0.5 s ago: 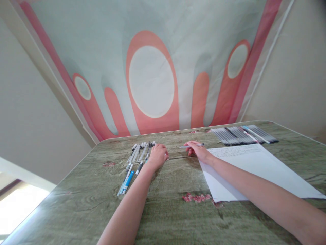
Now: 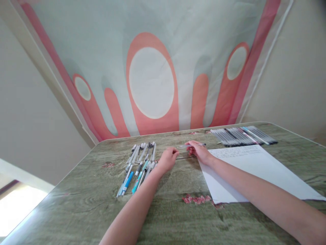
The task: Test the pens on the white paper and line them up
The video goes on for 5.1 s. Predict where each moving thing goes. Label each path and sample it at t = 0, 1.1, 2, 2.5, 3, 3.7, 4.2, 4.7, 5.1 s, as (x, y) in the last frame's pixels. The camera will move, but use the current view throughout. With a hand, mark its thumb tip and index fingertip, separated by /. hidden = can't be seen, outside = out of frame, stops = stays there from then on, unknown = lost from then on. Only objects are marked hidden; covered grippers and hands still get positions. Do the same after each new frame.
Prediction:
left hand: (179, 154)/(179, 155) (178, 149)/(175, 149) (175, 147)/(173, 148) (175, 148)/(174, 147) (175, 148)/(174, 147) (175, 148)/(173, 147) (172, 147)/(172, 146) (166, 155)/(165, 156) (164, 154)/(165, 151)

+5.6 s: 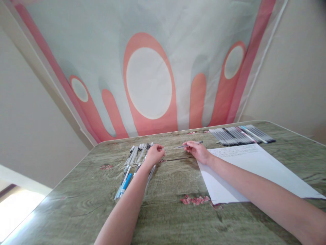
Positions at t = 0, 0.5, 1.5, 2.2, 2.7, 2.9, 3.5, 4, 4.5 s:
clear pen with black end: (190, 145) (186, 145) (184, 148) (180, 149) (179, 149) (179, 149) (177, 149) (193, 139) (214, 134)
left hand: (164, 151)/(165, 149) (170, 147)/(169, 148) (180, 152)/(177, 151) (175, 151)/(173, 151) (174, 152)/(172, 151) (174, 151)/(172, 150) (171, 148)/(168, 146) (185, 157)/(183, 147) (209, 186)/(213, 177)
right hand: (188, 143)/(185, 144) (188, 143)/(184, 144) (186, 148)/(181, 148) (190, 142)/(185, 146) (190, 143)/(183, 148) (190, 143)/(183, 148) (184, 150)/(182, 152) (198, 142)/(198, 143) (217, 138)/(217, 138)

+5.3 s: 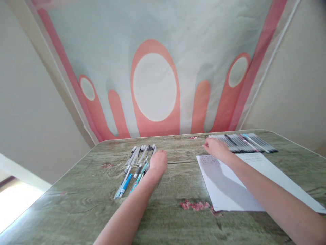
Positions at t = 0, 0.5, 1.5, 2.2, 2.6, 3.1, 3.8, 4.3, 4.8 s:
frosted white pen: (155, 159) (156, 153) (166, 153) (182, 155) (179, 155) (165, 148) (163, 150) (171, 151) (184, 158)
thin ink refill: hidden hidden hidden (185, 162) (190, 157) (191, 157) (188, 159) (186, 156) (195, 159)
left hand: (167, 158)/(166, 157) (156, 159)/(158, 159) (165, 157)/(166, 155) (185, 159)/(182, 158) (182, 157)/(180, 157) (167, 148)/(165, 149) (163, 148)/(164, 148) (174, 151)/(174, 152) (184, 157)/(186, 157)
right hand: (204, 145)/(207, 147) (198, 149)/(200, 152) (191, 154)/(192, 156) (186, 154)/(186, 157) (189, 151)/(190, 153) (190, 151)/(190, 153) (185, 159)/(185, 161) (186, 156)/(186, 157) (198, 141)/(190, 150)

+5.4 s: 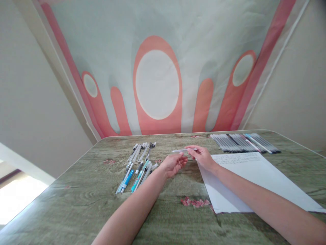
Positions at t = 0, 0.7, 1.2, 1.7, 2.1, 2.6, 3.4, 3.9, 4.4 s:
frosted white pen: (184, 150) (190, 147) (190, 146) (190, 147) (190, 147) (190, 146) (191, 146) (190, 145) (187, 148)
clear pen cap: hidden hidden hidden hidden hidden (162, 148) (167, 153) stops
left hand: (184, 154)/(185, 155) (159, 174)/(158, 170) (155, 160)/(153, 161) (156, 146)/(158, 144) (156, 148)/(158, 146) (160, 152)/(163, 152) (160, 153)/(163, 152) (186, 154)/(185, 149) (184, 153)/(183, 145)
right hand: (189, 150)/(186, 149) (196, 144)/(194, 144) (196, 144)/(194, 144) (196, 144)/(194, 145) (196, 144)/(193, 144) (196, 143)/(193, 144) (196, 143)/(193, 144) (194, 145)/(191, 143) (191, 148)/(189, 144)

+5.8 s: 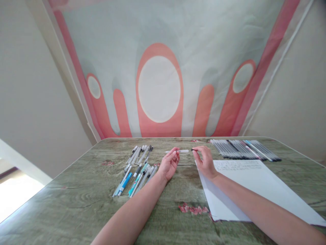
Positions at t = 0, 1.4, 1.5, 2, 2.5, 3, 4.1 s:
right hand: (195, 153)/(193, 150) (191, 153)/(192, 157) (192, 153)/(193, 160) (191, 154)/(191, 158) (191, 155)/(191, 159) stops

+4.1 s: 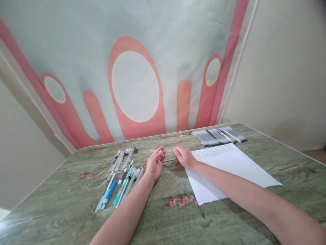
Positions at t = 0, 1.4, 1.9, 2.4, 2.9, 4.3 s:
frosted white pen: (164, 151) (174, 161) (205, 124) (247, 141) stops
left hand: (162, 152)/(162, 148) (168, 151)/(173, 154) (198, 183)/(258, 224) unknown
right hand: (175, 151)/(176, 157) (173, 159)/(167, 155) (195, 124)/(192, 128) (236, 141)/(237, 141) (239, 144)/(240, 147) (240, 145)/(240, 147)

